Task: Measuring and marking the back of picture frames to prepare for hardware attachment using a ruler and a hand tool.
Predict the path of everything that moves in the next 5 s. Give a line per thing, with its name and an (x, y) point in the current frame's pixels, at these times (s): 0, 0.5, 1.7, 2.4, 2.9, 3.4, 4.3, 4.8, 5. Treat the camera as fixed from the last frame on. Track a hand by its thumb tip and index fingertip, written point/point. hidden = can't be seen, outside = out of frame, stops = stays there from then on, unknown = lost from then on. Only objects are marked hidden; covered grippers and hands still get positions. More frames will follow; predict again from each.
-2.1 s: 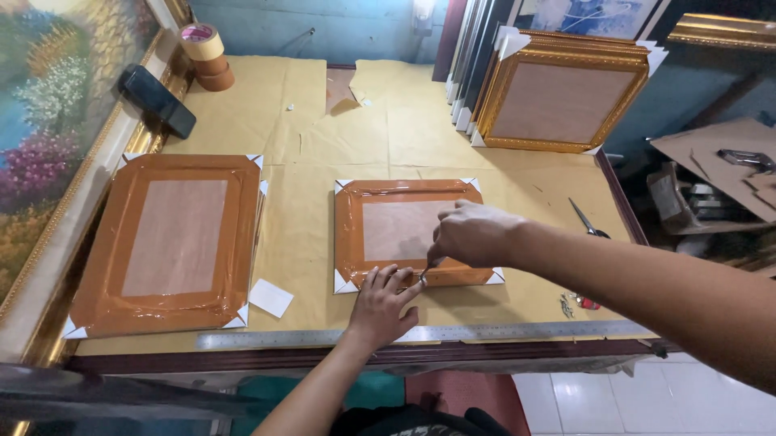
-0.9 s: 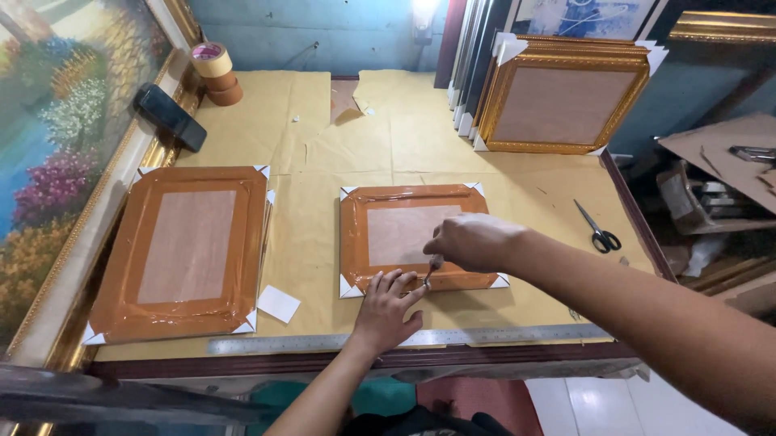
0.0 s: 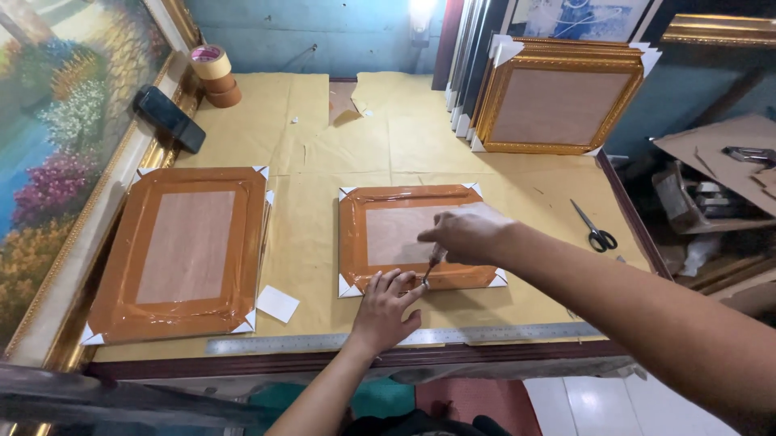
right hand: (449, 258)/(429, 249) (434, 257)/(430, 233) (442, 255)/(437, 263) (450, 246)/(451, 250) (439, 259)/(439, 258) (452, 256)/(439, 270) (442, 264)/(437, 256) (430, 267)/(429, 257) (424, 255)/(428, 252)

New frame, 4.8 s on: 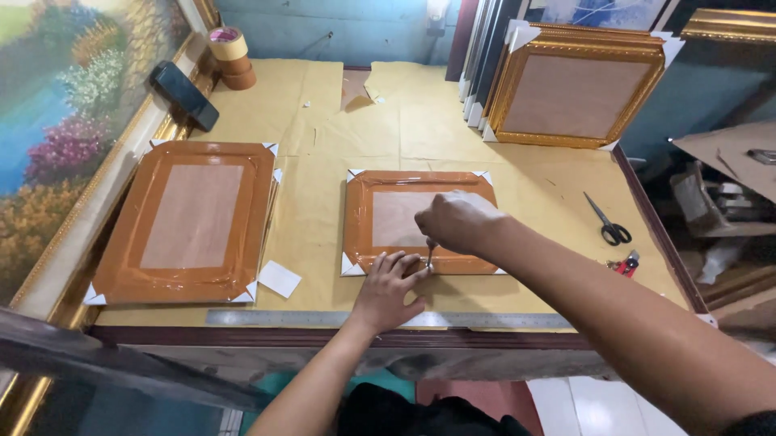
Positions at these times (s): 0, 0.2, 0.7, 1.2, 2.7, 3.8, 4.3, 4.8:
small screwdriver: (430, 243) (428, 243) (431, 251) (436, 241) (443, 239) (441, 242) (444, 235) (438, 239)
right hand: (433, 243)/(433, 234) (427, 231)/(432, 228) (433, 253)/(431, 250) (435, 228)/(432, 223) (450, 228)/(453, 235) (442, 230)/(451, 243) (462, 221)/(460, 235) (439, 242)/(448, 240)

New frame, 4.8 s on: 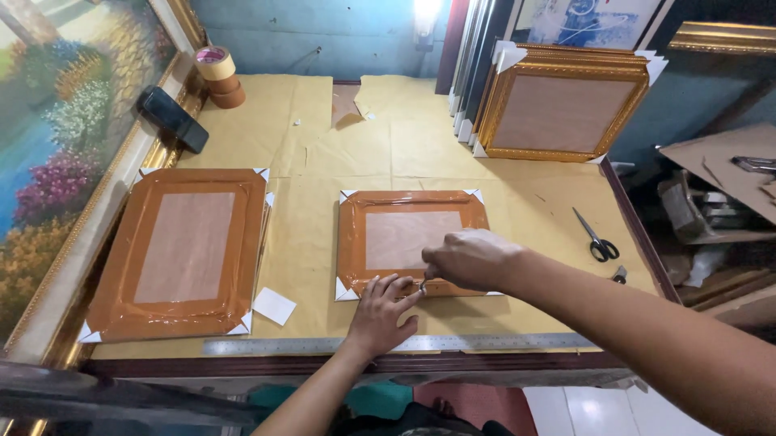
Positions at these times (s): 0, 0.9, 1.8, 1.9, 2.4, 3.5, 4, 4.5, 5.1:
right hand: (432, 275)/(440, 272) (448, 257)/(438, 269) (456, 251)/(445, 260) (457, 257)/(437, 267) (453, 263)/(433, 251) (454, 255)/(430, 255) (442, 265)/(442, 269) (448, 253)/(451, 262) (446, 258)/(454, 265)

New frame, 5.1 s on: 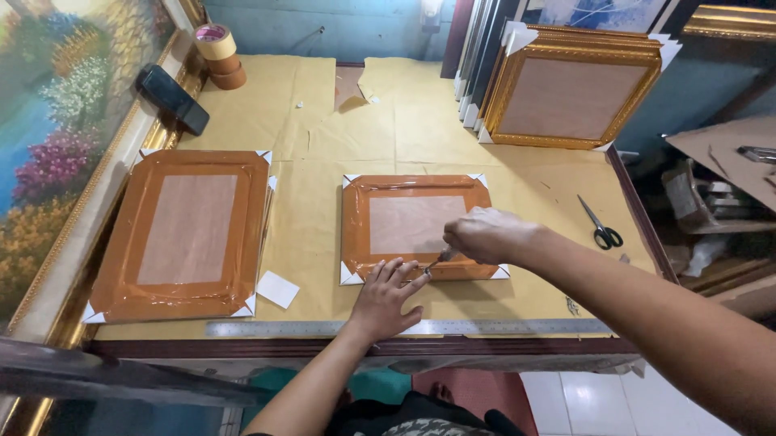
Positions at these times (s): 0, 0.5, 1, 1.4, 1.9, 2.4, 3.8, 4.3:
right hand: (454, 242)/(462, 250) (465, 251)/(461, 245) (453, 236)/(453, 244) (442, 242)/(444, 252) (455, 243)/(439, 255) (465, 240)/(441, 255) (438, 240)/(436, 244) (443, 243)/(450, 251)

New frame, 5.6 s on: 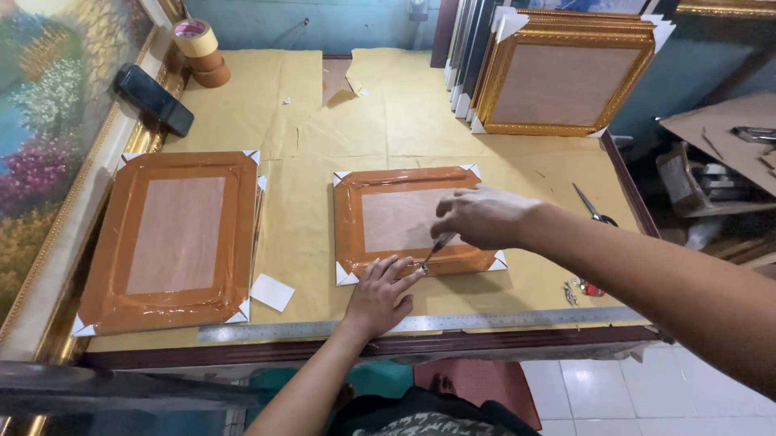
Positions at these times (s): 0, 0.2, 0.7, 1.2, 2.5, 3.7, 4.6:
right hand: (461, 233)/(437, 236) (440, 240)/(445, 244) (448, 239)/(443, 246) (455, 235)/(438, 246) (437, 238)/(449, 224) (448, 240)/(439, 247) (454, 242)/(444, 226)

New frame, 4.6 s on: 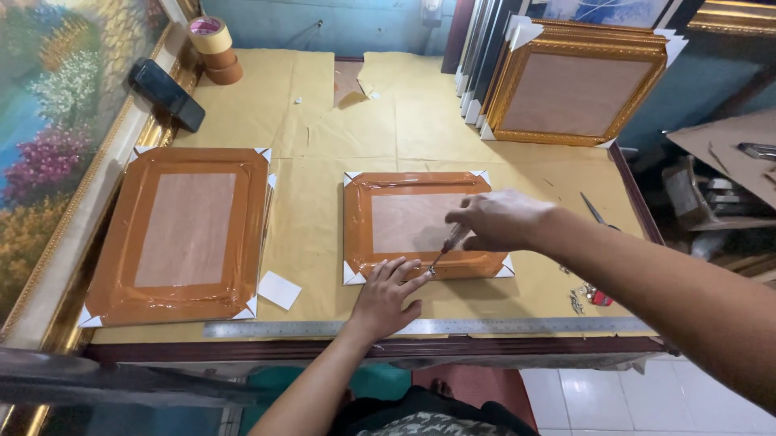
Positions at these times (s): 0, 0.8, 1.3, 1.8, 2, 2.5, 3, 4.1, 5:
right hand: (467, 244)/(457, 228) (463, 246)/(467, 249) (459, 236)/(475, 248) (466, 239)/(467, 244) (478, 250)/(452, 235) (482, 248)/(450, 224) (478, 248)/(449, 242) (486, 240)/(448, 235) (454, 237)/(472, 235)

